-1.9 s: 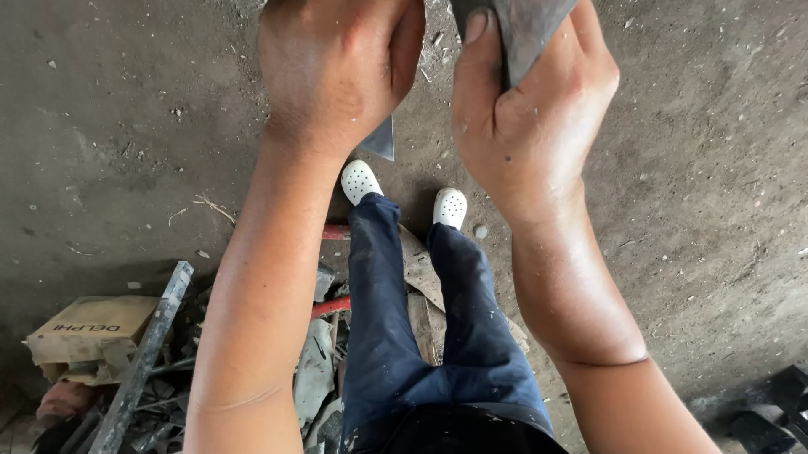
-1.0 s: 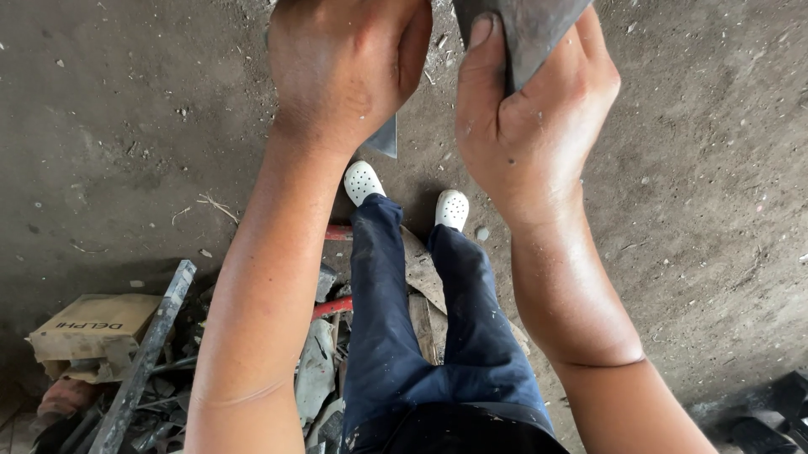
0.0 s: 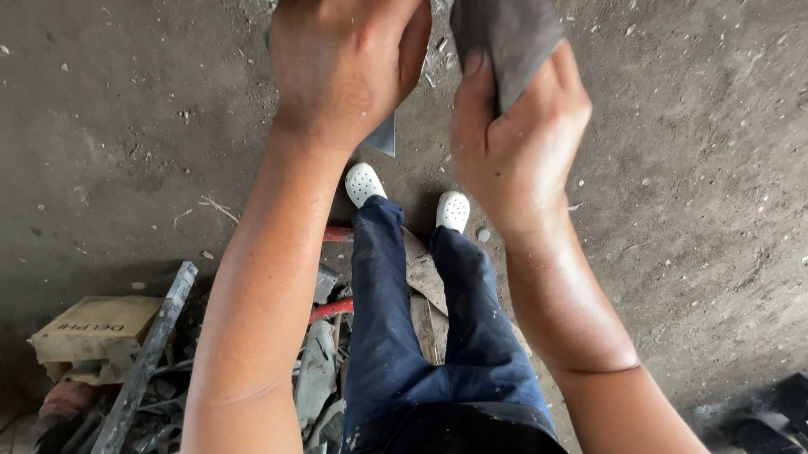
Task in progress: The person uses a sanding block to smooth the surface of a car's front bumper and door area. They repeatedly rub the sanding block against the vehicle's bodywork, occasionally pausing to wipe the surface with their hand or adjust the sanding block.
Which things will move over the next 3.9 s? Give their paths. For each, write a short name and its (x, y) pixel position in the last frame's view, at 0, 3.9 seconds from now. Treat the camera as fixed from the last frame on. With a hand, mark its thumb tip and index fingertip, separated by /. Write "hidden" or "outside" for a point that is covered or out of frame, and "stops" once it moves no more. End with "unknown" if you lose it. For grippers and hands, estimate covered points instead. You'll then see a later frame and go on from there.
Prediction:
gray metal putty spreader plate: (509, 32) (487, 48)
right hand: (486, 52)/(492, 25) (466, 42)/(465, 22)

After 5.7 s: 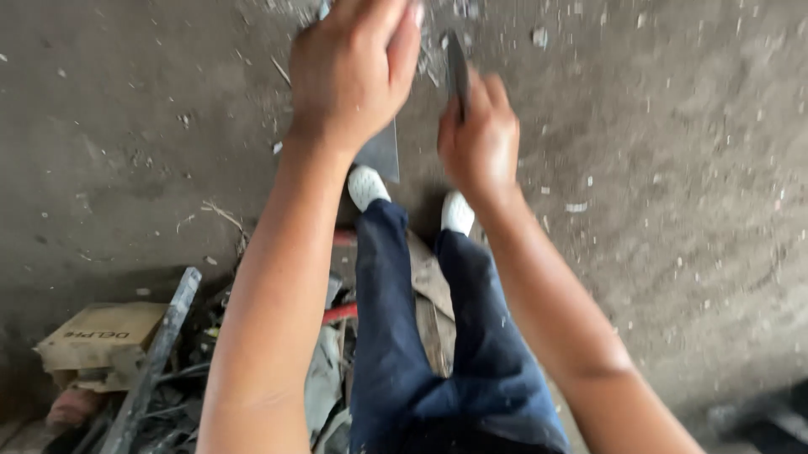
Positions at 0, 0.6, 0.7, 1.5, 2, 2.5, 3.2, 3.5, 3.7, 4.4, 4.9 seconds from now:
gray metal putty spreader plate: (456, 71) (474, 49) (472, 54) (458, 94) (469, 145) (481, 108) (477, 72) (471, 70) (461, 55) (456, 43) (452, 60)
bluish-gray metal putty spreader plate: (380, 151) (379, 172) (379, 171) (387, 212) (379, 234) (385, 199) (374, 121) (369, 120) (367, 123) (362, 120) (359, 118)
left hand: (410, 12)/outside (411, 40)/(404, 32) (408, 45)/(405, 30) (411, 100)/(394, 68) (431, 122)/(401, 149) (430, 98)/(426, 108) (415, 53)/(412, 7) (408, 58)/(402, 29) (414, 55)/(418, 24) (413, 44)/(415, 13) (404, 43)/(408, 18)
right hand: (460, 97)/(459, 61) (455, 35)/(457, 22) (440, 30)/(446, 37) (449, 120)/(439, 99) (471, 154)/(461, 127) (460, 137)/(453, 109) (448, 71)/(447, 59) (440, 65)/(441, 56) (437, 54)/(438, 44) (432, 41)/(432, 33) (430, 58)/(430, 47)

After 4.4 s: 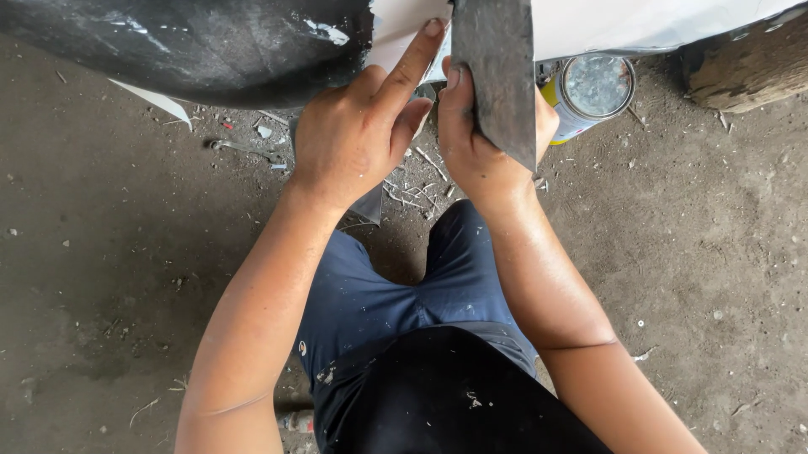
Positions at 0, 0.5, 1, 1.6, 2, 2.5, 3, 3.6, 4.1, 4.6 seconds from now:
gray metal putty spreader plate: (495, 66) (488, 99) (480, 80) (472, 84) (459, 90) (468, 108) (459, 99) (460, 146) (448, 117) (443, 116)
bluish-gray metal putty spreader plate: (365, 202) (360, 200) (356, 202) (350, 202) (348, 202) (346, 208) (342, 212) stops
left hand: (430, 105)/(434, 33) (418, 105)/(424, 43) (419, 114)/(420, 53) (412, 115)/(418, 56) (405, 110)/(415, 51) (394, 122)/(403, 63) (400, 127)/(413, 68) (395, 123)/(408, 67) (394, 135)/(407, 82) (390, 134)/(407, 86)
right hand: (460, 68)/(460, 57) (457, 102)/(456, 85) (448, 74)/(448, 62) (441, 83)/(440, 70) (435, 91)/(436, 83) (440, 115)/(441, 101) (432, 96)/(432, 84) (441, 142)/(439, 130) (427, 113)/(429, 103) (422, 107)/(422, 100)

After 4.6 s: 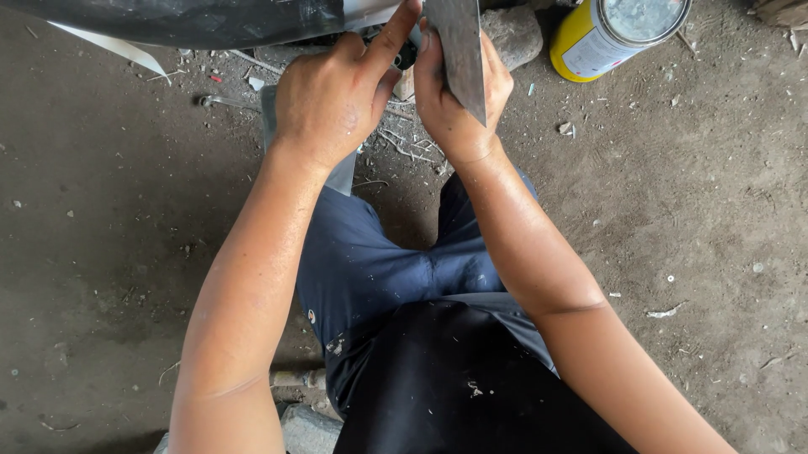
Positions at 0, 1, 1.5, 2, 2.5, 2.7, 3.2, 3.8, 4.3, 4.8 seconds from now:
gray metal putty spreader plate: (458, 45) (447, 88) (445, 65) outside outside outside outside outside outside outside
bluish-gray metal putty spreader plate: (338, 173) (329, 174) (339, 179) (351, 168) (341, 166) (342, 164) (335, 164) (335, 156) stops
left hand: (394, 74)/(412, 6) (384, 79)/(404, 13) (399, 80)/(410, 0) (421, 29)/outside (421, 23)/outside (422, 16)/outside (421, 20)/outside (413, 19)/outside stops
right hand: (432, 35)/(432, 24) (429, 92)/(430, 79) (429, 69)/(428, 55) outside outside outside outside outside outside outside

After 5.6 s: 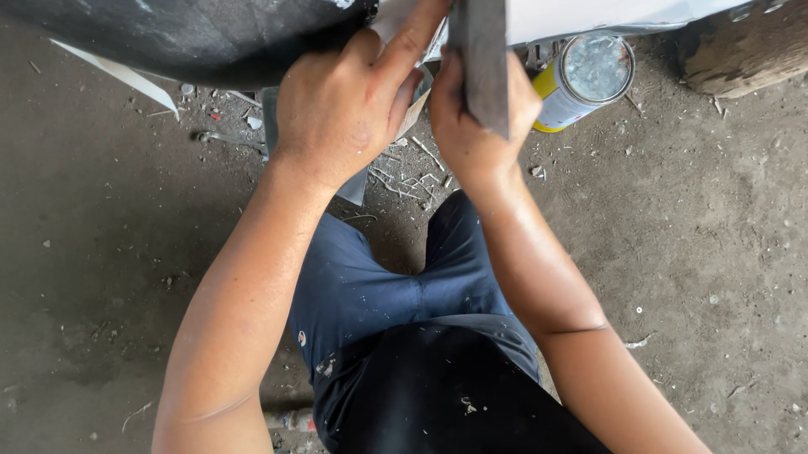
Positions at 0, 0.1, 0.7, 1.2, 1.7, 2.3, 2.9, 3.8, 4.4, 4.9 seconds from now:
gray metal putty spreader plate: (482, 53) (482, 67) (497, 30) (573, 22) (641, 57) (585, 51) (461, 81) (492, 158) outside hidden
bluish-gray metal putty spreader plate: (351, 187) (350, 189) (351, 198) (366, 200) (388, 189) (290, 156) (337, 219) (388, 282) outside outside
left hand: (412, 79)/(430, 1) (410, 79)/outside (416, 86)/outside (445, 55)/outside (477, 49)/outside (404, 66)/outside (406, 97)/(378, 47) (469, 180)/(453, 189) outside outside
right hand: (454, 53)/(459, 51) (453, 73)/(457, 56) (470, 29)/(474, 7) (518, 33)/(520, 16) (570, 71)/(591, 42) (536, 72)/(536, 53) (449, 84)/(461, 48) (474, 187)/(471, 174) outside unknown

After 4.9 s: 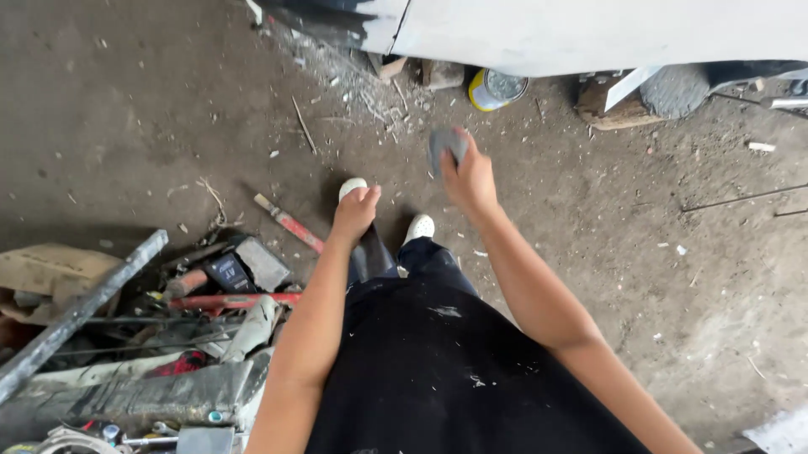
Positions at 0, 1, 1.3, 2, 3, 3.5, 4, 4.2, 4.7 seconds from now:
gray metal putty spreader plate: (446, 149) (405, 51) (407, 65) (403, 43) (444, 199) (508, 282) (502, 307) (493, 291) (440, 306)
bluish-gray metal putty spreader plate: (369, 256) (327, 233) (321, 241) (324, 235) (402, 209) (508, 304) (483, 293) (480, 313) (428, 326)
left hand: (376, 190)/(374, 211) (329, 172)/(330, 184) (322, 172)/(324, 182) (329, 172)/(330, 183) (393, 195)/(388, 188) (501, 288)/(507, 260) (474, 293)/(476, 261) (475, 311)/(467, 270) (416, 325)/(418, 291)
right hand: (445, 152)/(456, 129) (403, 72)/(408, 59) (406, 74)/(412, 54) (404, 57)/(411, 34) (448, 194)/(456, 161) (504, 281)/(508, 237) (494, 319)/(483, 293) (486, 301)/(476, 288) (435, 316)/(430, 292)

